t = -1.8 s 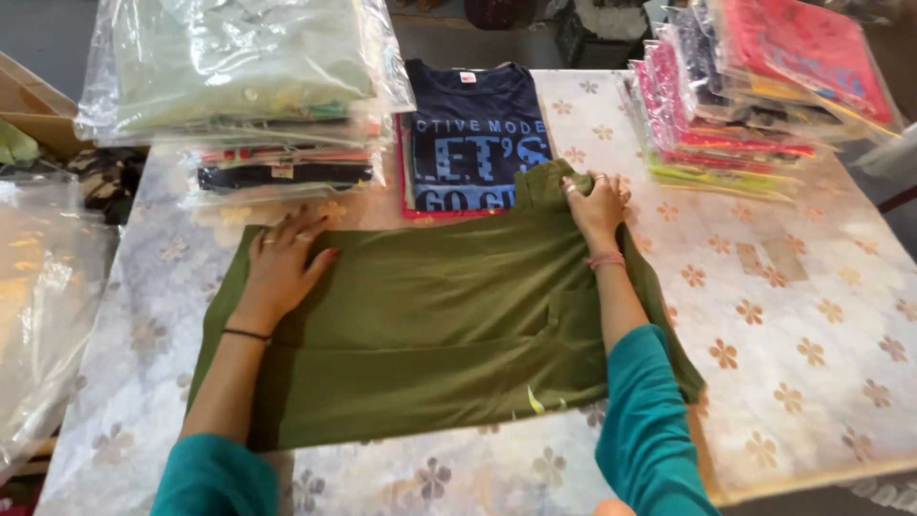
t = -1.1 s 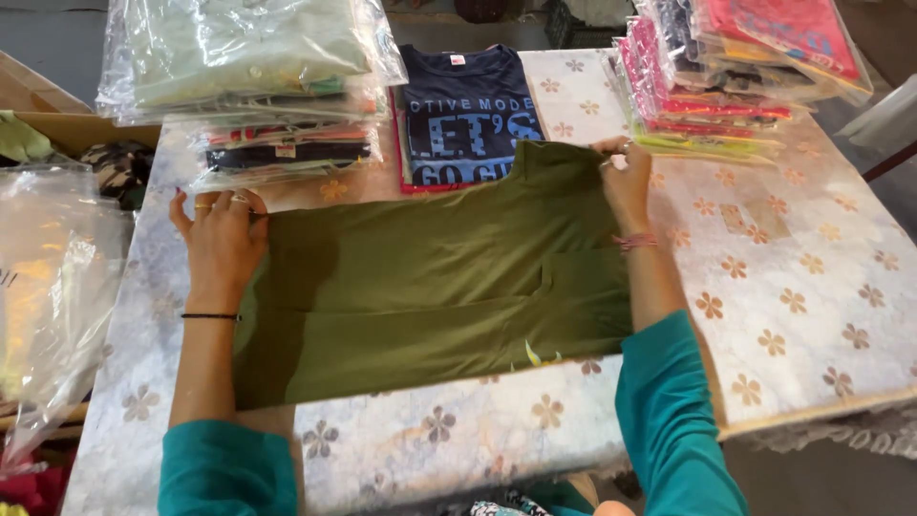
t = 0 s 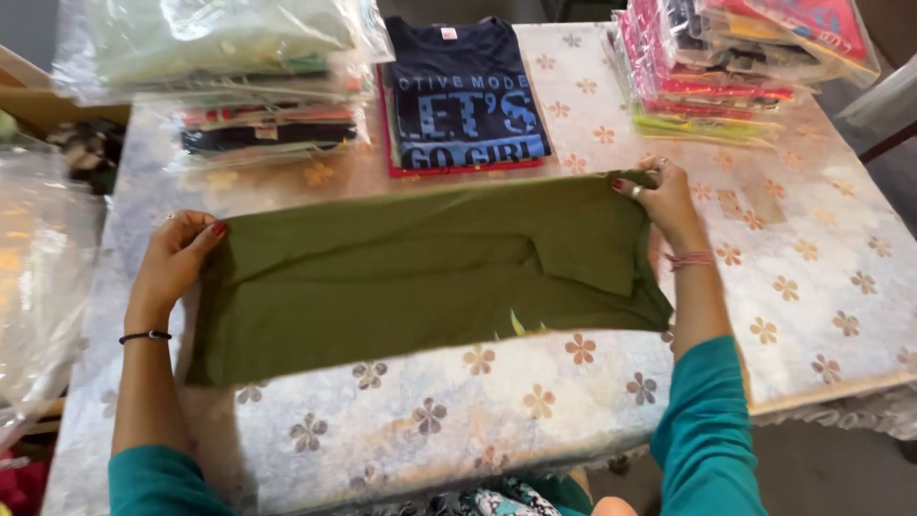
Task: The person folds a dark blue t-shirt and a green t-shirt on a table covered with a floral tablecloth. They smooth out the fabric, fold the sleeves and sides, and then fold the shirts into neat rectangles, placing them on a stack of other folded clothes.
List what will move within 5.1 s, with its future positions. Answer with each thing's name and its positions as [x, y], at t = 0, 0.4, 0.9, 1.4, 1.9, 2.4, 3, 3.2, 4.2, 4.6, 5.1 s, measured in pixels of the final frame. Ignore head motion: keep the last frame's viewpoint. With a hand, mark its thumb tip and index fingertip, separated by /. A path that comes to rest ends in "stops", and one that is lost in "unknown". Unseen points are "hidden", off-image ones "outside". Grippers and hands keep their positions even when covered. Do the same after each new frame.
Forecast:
olive green t-shirt with yellow flower print: [427, 272] [427, 271] [431, 269] [422, 258] [421, 255] [428, 262] [424, 249] [423, 246] [530, 238] [527, 234] [523, 235]
left hand: [228, 236]/[223, 234] [208, 224]/[201, 219] [357, 272]/[345, 229] [306, 274]/[282, 239] [310, 272]/[290, 234] [297, 276]/[273, 244] [233, 234]/[191, 253] [237, 248]/[213, 248] [510, 177]/[500, 176] [488, 240]/[476, 209] [455, 184]/[448, 170]
right hand: [615, 187]/[630, 178] [642, 168]/[632, 168] [579, 236]/[584, 197] [608, 183]/[620, 168] [608, 168]/[614, 172] [523, 217]/[524, 180] [537, 223]/[549, 196] [538, 229]/[550, 201] [587, 194]/[579, 189] [601, 228]/[609, 209] [590, 177]/[606, 181]

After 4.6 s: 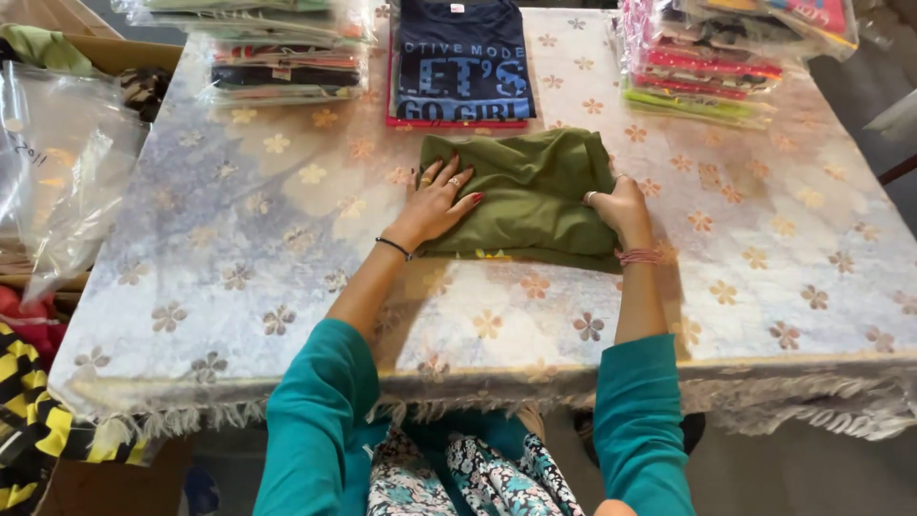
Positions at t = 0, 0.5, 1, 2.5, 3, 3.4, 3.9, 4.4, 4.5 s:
olive green t-shirt with yellow flower print: [516, 196] [515, 200] [521, 203] [521, 193] [514, 186] [530, 193] [517, 190] [532, 191] [534, 188]
left hand: [476, 197]/[470, 169] [453, 143]/[449, 133] [461, 131]/[457, 135] [443, 244]/[445, 234] [505, 199]/[504, 164] [544, 228]/[543, 185] [460, 168]/[429, 132] [449, 166]/[438, 148] [446, 161]/[441, 142]
right hand: [587, 196]/[598, 181] [582, 149]/[601, 155] [590, 135]/[603, 145] [608, 255]/[606, 236] [558, 210]/[551, 190] [511, 175]/[514, 145] [537, 172]/[556, 139] [475, 234]/[464, 178] [493, 213]/[477, 170]

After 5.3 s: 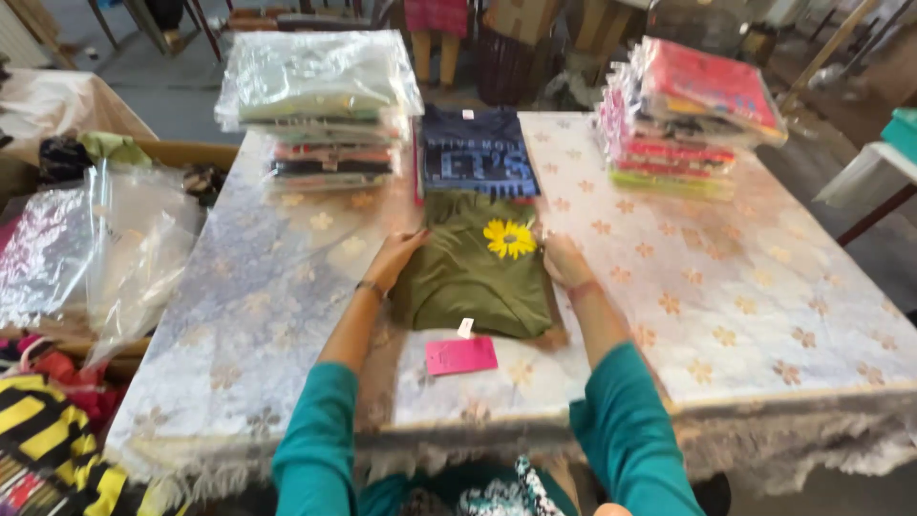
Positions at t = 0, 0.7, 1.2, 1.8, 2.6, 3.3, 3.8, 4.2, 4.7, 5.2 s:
olive green t-shirt with yellow flower print: [473, 265] [470, 286] [473, 290] [487, 319] [484, 241] [454, 283] [460, 272] [464, 273] [458, 269] [394, 254]
left hand: [426, 226]/[416, 214] [404, 330]/[392, 321] [412, 332]/[397, 330] [554, 314]/[576, 268] [437, 164]/[435, 154] [424, 229]/[390, 232] [446, 195]/[439, 199] [476, 233]/[460, 217] [447, 304]/[431, 270] [258, 244]/[275, 226]
right hand: [534, 223]/[525, 219] [543, 327]/[551, 305] [534, 337]/[546, 306] [574, 309]/[583, 267] [599, 222]/[553, 211] [478, 232]/[486, 242] [517, 233]/[526, 221] [506, 258]/[511, 236] [475, 321]/[457, 296] [497, 286]/[494, 242]

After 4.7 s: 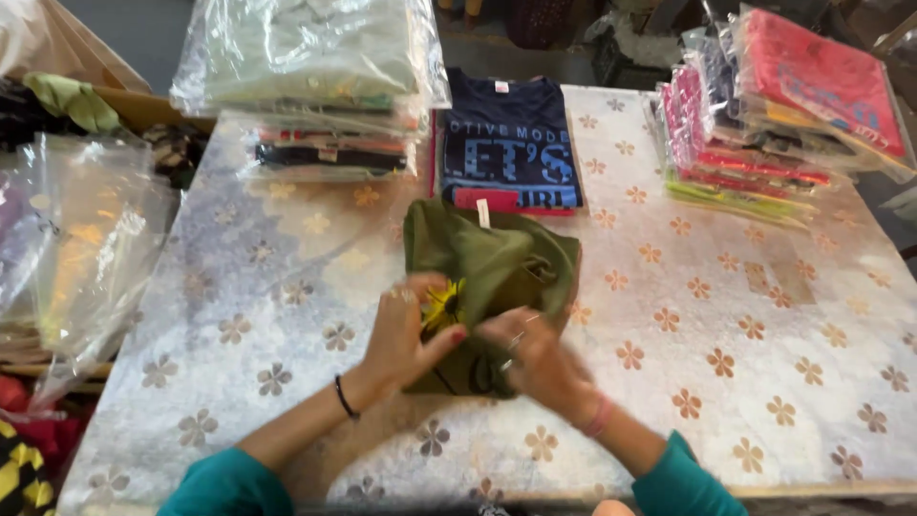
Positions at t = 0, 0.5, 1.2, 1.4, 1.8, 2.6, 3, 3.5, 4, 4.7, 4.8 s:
olive green t-shirt with yellow flower print: [487, 294] [409, 272] [473, 203] [452, 295] [454, 296] [502, 296] [485, 282] [516, 291] [498, 299] [504, 322] [502, 315]
left hand: [471, 343]/[453, 297] [240, 261]/[261, 235] [213, 248]/[219, 229] [236, 320]/[231, 307] [329, 335]/[324, 329] [606, 78]/[602, 75] [670, 130]/[665, 138] [608, 330]/[615, 280] [355, 391]/[361, 354] [376, 379]/[310, 343] [414, 353]/[331, 315]
right hand: [503, 354]/[484, 327] [532, 310]/[532, 255] [721, 310]/[700, 293] [698, 385]/[674, 371] [699, 394]/[682, 379] [696, 431]/[698, 411] [710, 451]/[709, 425] [723, 456]/[719, 422] [609, 434]/[605, 385] [355, 316]/[318, 303] [367, 267]/[354, 241]

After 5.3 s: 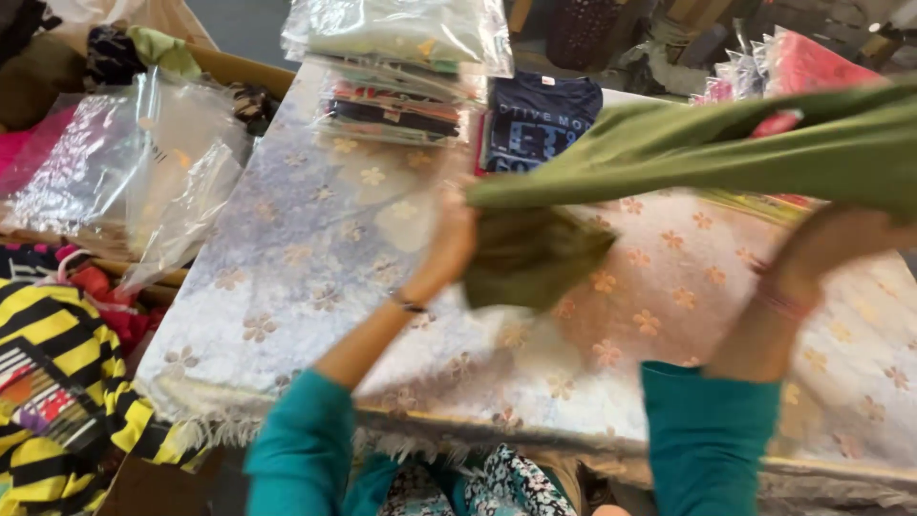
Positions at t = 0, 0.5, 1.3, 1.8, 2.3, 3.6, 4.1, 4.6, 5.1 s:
olive green t-shirt with yellow flower print: [630, 172] [584, 252] [493, 245] [487, 234] [479, 231] [493, 244] [492, 238] [492, 244] [498, 247]
left hand: [487, 207]/[489, 196] [335, 62]/[349, 29] [359, 125]/[345, 120] [319, 209]/[291, 201] [281, 266]/[282, 271] [300, 304]/[321, 291] [316, 248]/[306, 251] [299, 268]/[287, 274] [418, 279]/[410, 230]

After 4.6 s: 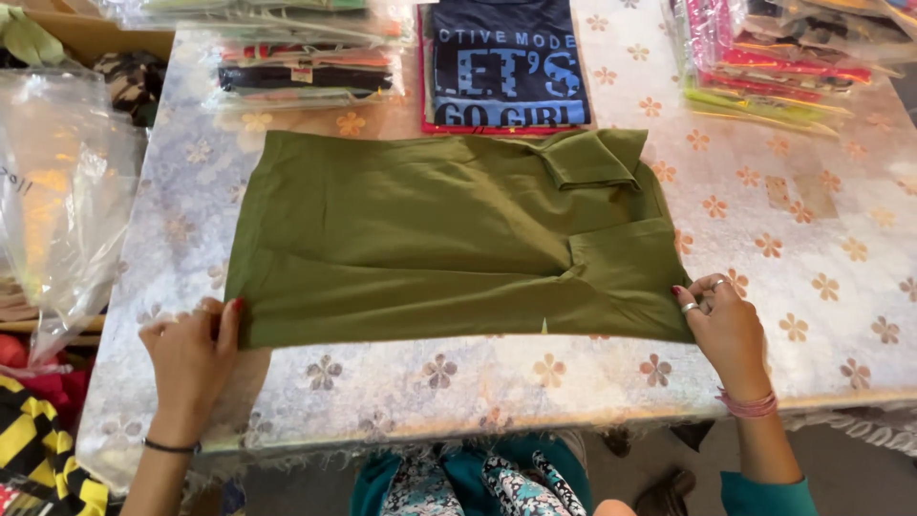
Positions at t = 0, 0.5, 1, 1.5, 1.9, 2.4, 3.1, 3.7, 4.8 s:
olive green t-shirt with yellow flower print: [458, 239] [466, 242] [472, 227] [477, 218] [465, 253] [458, 254] [464, 249] [464, 232] [482, 244]
left hand: [242, 309]/[231, 316] [380, 298]/[360, 241] [322, 134]/[303, 113] [292, 102]/[289, 90] [312, 195]/[298, 164] [642, 279]/[648, 228] [387, 188]/[376, 184] [284, 163]/[272, 156] [299, 194]/[273, 183]
right hand: [676, 291]/[693, 298] [614, 283]/[620, 240] [640, 125]/[635, 107] [682, 85]/[679, 67] [684, 235]/[666, 220] [679, 222]/[672, 208] [623, 180]/[639, 164] [658, 155]/[669, 152] [640, 188]/[618, 170]

